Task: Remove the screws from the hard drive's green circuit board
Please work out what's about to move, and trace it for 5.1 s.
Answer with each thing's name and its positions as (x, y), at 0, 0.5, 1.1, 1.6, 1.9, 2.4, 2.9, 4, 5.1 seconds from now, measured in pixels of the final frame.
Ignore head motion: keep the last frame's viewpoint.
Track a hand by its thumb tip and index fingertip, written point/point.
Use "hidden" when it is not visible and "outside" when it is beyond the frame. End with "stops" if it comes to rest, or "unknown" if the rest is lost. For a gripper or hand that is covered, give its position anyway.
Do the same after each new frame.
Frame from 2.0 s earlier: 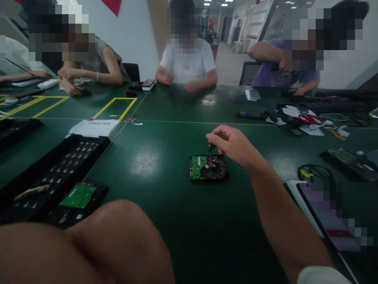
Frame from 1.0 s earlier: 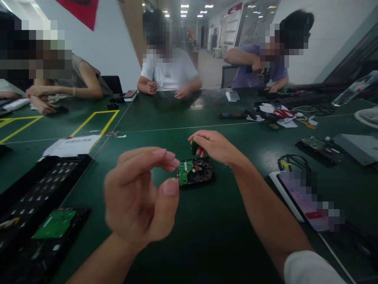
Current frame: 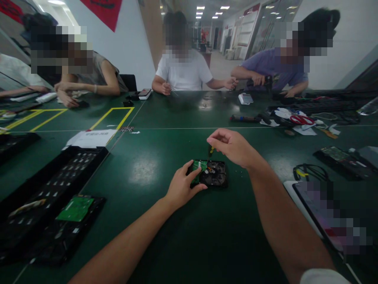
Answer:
left hand: (205, 185)/(202, 168) (204, 182)/(201, 166) (191, 171)/(195, 165) stops
right hand: (207, 140)/(209, 142) (208, 139)/(202, 143) (206, 140)/(206, 145) (208, 143)/(201, 146) (207, 143)/(210, 144) (210, 139)/(204, 141) (209, 140)/(209, 143) (208, 139)/(203, 143) (206, 145)/(210, 145)

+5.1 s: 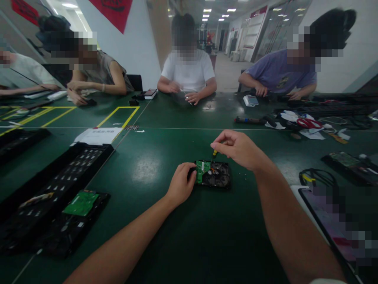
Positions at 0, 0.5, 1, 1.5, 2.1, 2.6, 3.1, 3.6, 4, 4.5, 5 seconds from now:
right hand: (211, 145)/(214, 146) (213, 140)/(207, 141) (212, 143)/(213, 145) (211, 142)/(210, 142) (213, 139)/(211, 146) (214, 142)/(218, 144) (214, 139)/(208, 141) (212, 141)/(212, 146) (213, 138)/(211, 142) (214, 138)/(214, 144) (214, 139)/(209, 141)

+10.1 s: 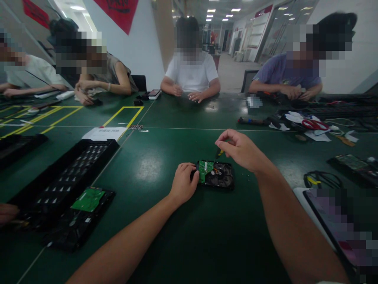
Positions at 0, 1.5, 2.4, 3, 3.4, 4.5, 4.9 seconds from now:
right hand: (215, 142)/(218, 143) (216, 140)/(211, 144) (216, 140)/(210, 144) (216, 142)/(217, 145) (215, 140)/(209, 141) (218, 140)/(210, 140) (215, 144)/(218, 145)

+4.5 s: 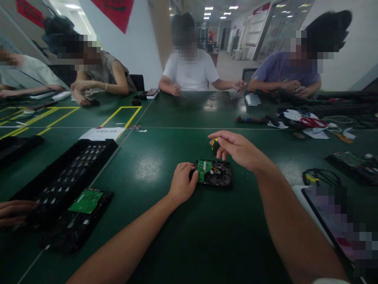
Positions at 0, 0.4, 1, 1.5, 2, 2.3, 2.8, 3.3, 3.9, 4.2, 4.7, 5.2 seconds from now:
right hand: (216, 139)/(208, 140) (213, 144)/(216, 144) (217, 138)/(211, 139) (216, 138)/(216, 140) (215, 139)/(218, 139) (216, 138)/(217, 141) (214, 140)/(218, 143) (216, 136)/(213, 140) (215, 139)/(216, 140) (216, 136)/(211, 139) (214, 140)/(218, 140) (215, 137)/(214, 140)

